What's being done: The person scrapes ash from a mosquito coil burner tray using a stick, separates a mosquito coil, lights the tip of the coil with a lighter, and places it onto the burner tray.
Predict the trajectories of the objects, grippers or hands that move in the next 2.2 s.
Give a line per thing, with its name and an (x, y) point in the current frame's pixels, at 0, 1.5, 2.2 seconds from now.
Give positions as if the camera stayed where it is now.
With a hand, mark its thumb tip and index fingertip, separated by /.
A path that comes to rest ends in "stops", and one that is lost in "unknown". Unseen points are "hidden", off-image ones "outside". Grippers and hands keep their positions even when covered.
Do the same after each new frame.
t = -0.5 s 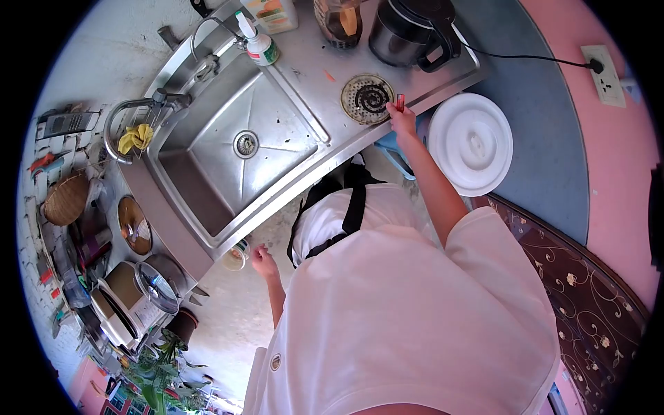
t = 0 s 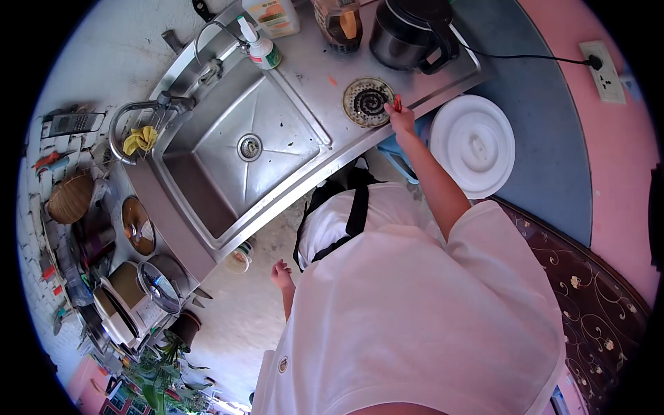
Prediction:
red lighter: (397, 104) (445, 83) (444, 74)
right hand: (384, 103)/(386, 108) (441, 89)/(448, 89) (457, 87)/(464, 87)

